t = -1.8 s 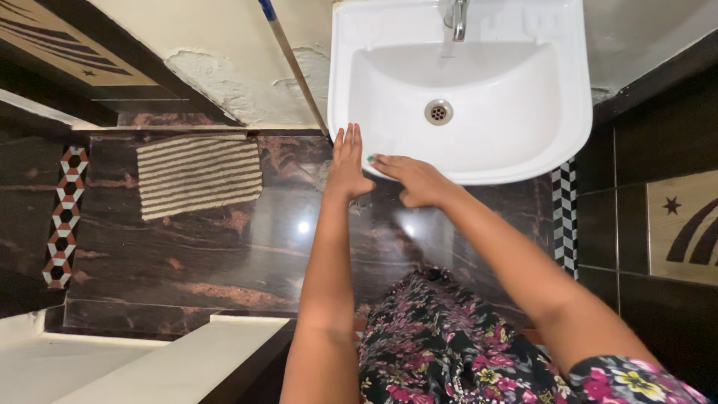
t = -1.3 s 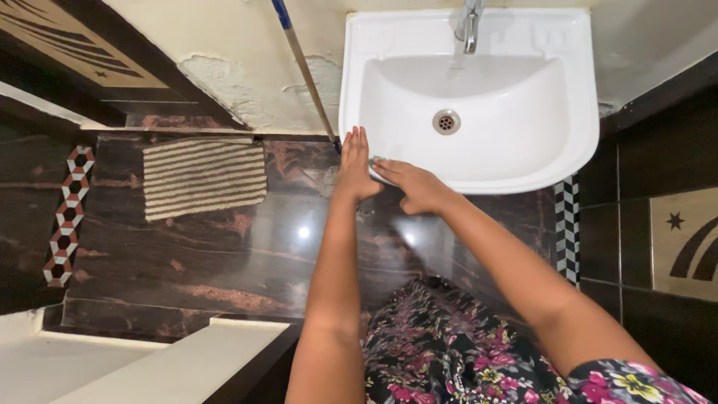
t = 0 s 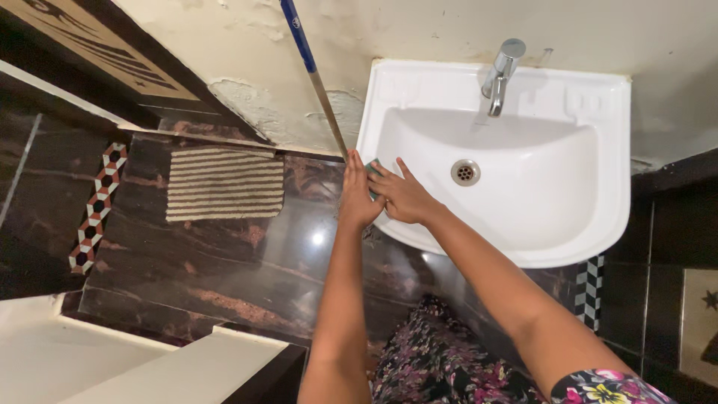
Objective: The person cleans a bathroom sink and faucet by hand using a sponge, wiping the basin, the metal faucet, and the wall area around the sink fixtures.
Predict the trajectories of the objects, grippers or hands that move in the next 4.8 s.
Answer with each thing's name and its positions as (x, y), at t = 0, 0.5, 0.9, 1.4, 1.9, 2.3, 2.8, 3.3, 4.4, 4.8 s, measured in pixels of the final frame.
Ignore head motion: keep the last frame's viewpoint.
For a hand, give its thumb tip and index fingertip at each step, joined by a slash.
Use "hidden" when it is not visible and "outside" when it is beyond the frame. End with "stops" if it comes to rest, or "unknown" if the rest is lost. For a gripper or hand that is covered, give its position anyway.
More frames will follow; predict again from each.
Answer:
green scouring sponge: (374, 171) (374, 144) (374, 146) (381, 111) (380, 116) (387, 88) (390, 106) (388, 82) (389, 92) (387, 81)
left hand: (384, 195)/(353, 150) (379, 185)/(352, 146) (379, 183)/(354, 142) (380, 180)/(352, 134) (381, 175)/(354, 129) (381, 170)/(356, 123) (381, 170)/(356, 123) (383, 165)/(357, 120) (384, 158)/(358, 110) (391, 150)/(363, 98)
right hand: (388, 198)/(365, 178) (387, 176)/(364, 142) (388, 176)/(362, 147) (389, 137)/(368, 106) (382, 144)/(368, 114) (377, 110)/(374, 83) (373, 131)/(378, 102) (371, 106)/(376, 76) (376, 117)/(373, 91) (373, 105)/(371, 77)

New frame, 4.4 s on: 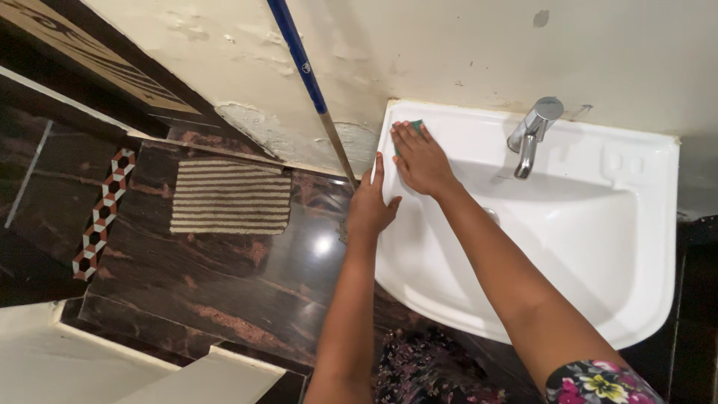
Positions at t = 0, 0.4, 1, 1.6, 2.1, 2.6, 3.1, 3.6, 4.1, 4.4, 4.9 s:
green scouring sponge: (411, 132) (409, 121) (426, 129) (443, 122) (456, 128) (467, 132) (491, 129) (490, 139) (490, 128) (493, 144) (515, 167)
left hand: (400, 201)/(377, 151) (409, 193)/(383, 138) (407, 173)/(400, 133) (414, 159)/(415, 125) (430, 162)/(433, 129) (431, 164)/(441, 126) (465, 156)/(471, 127) (467, 159)/(474, 128) (469, 152)/(474, 120) (473, 172)/(480, 135) (491, 170)/(489, 140)
right hand: (396, 157)/(395, 129) (393, 145)/(393, 115) (408, 155)/(406, 125) (422, 146)/(428, 117) (438, 152)/(441, 122) (442, 151)/(461, 123) (474, 147)/(477, 124) (478, 155)/(484, 136) (472, 149)/(483, 123) (479, 168)/(491, 139) (529, 180)/(520, 164)

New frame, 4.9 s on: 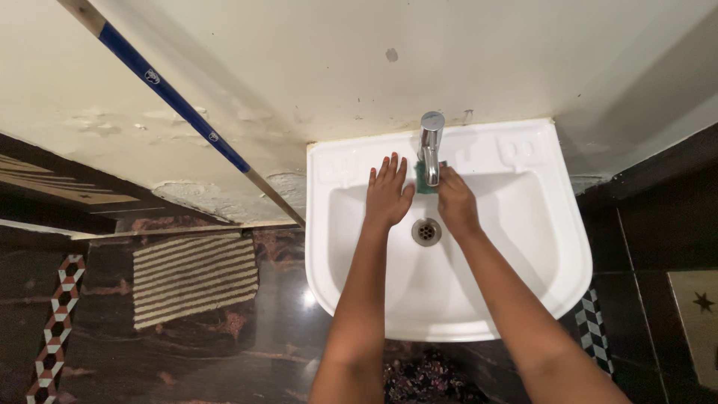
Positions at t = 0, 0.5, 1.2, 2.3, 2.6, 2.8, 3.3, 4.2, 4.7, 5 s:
green scouring sponge: (425, 178) (430, 164) (423, 164) (417, 123) (417, 114) (419, 117) (435, 126) (435, 137) (437, 133) (430, 123)
left hand: (412, 185)/(403, 159) (423, 171)/(432, 168) (423, 174)/(422, 174) (438, 160)/(417, 151) (433, 146)/(412, 147) (434, 148)/(415, 149) (443, 161)/(417, 152) (441, 164)/(415, 149) (443, 159)/(416, 150) (442, 167)/(420, 145)
right hand: (441, 186)/(427, 175) (444, 173)/(430, 154) (438, 167)/(419, 155) (423, 121)/(415, 118) (425, 112)/(414, 132) (440, 114)/(416, 136) (423, 146)/(422, 122) (421, 143)/(420, 126) (434, 138)/(428, 143) (440, 127)/(421, 126)

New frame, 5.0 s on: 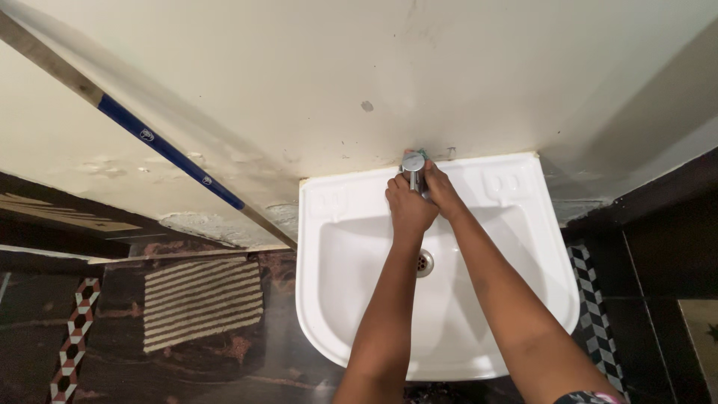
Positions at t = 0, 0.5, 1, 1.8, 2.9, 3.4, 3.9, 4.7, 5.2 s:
green scouring sponge: (421, 155) (424, 177) (425, 171) (423, 155) (421, 154) (428, 181) (432, 176) (429, 173) (439, 167)
right hand: (429, 160)/(412, 157) (423, 178)/(423, 158) (419, 181)/(419, 156) (429, 157)/(413, 160) (427, 160)/(411, 161) (434, 193)/(428, 175) (431, 190)/(427, 173) (436, 188)/(433, 164) (442, 175)/(439, 161)

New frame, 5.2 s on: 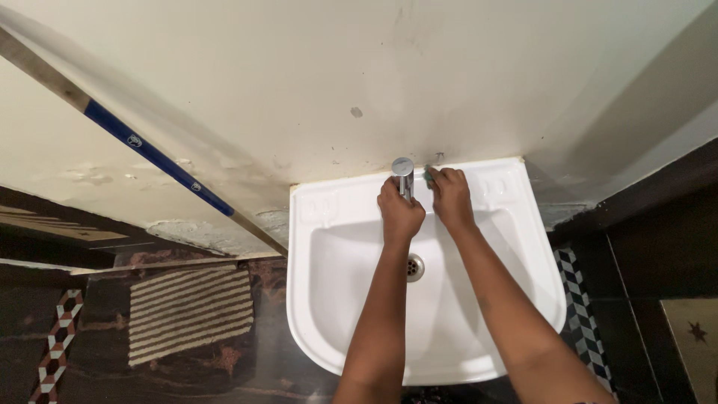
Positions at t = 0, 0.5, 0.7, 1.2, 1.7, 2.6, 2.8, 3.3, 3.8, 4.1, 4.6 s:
green scouring sponge: (429, 175) (431, 149) (429, 163) (436, 160) (435, 163) (399, 160) (382, 148) (345, 148) (345, 152) (349, 161) (349, 152)
left hand: (412, 201)/(395, 177) (412, 201)/(396, 178) (413, 200)/(397, 177) (412, 201)/(397, 178) (413, 192)/(395, 172) (392, 176)/(374, 153) (384, 155)/(373, 135) (338, 151)/(336, 152) (336, 151)/(330, 159) (341, 159)/(334, 165) (336, 150)/(333, 156)
right hand: (432, 182)/(429, 168) (432, 151)/(436, 154) (429, 164)/(435, 168) (446, 167)/(443, 165) (439, 168)/(439, 165) (407, 161)/(396, 150) (384, 149)/(382, 139) (349, 152)/(355, 148) (347, 154)/(355, 154) (351, 163)/(358, 162) (351, 154)/(360, 156)

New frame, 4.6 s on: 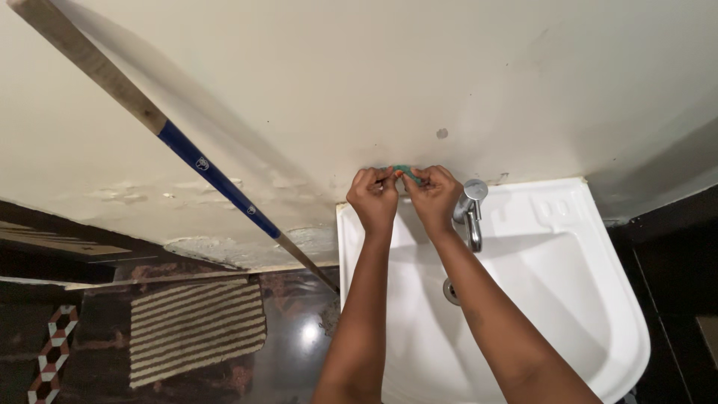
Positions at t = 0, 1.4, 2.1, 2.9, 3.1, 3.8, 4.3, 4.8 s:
green scouring sponge: (404, 172) (380, 183) (379, 188) (365, 197) (364, 195) (352, 196) (343, 188) (352, 196)
left hand: (390, 170)/(387, 176) (370, 182)/(365, 188) (368, 189)/(364, 193) (351, 199)/(349, 202) (352, 198)/(347, 200) (341, 197)/(337, 200) (330, 189)/(327, 194) (345, 196)/(338, 199)
right hand: (404, 173)/(414, 176) (385, 185)/(394, 186) (380, 189)/(392, 189) (366, 199)/(375, 195) (365, 196)/(375, 193) (355, 198)/(362, 196) (345, 191)/(356, 191) (352, 197)/(361, 194)

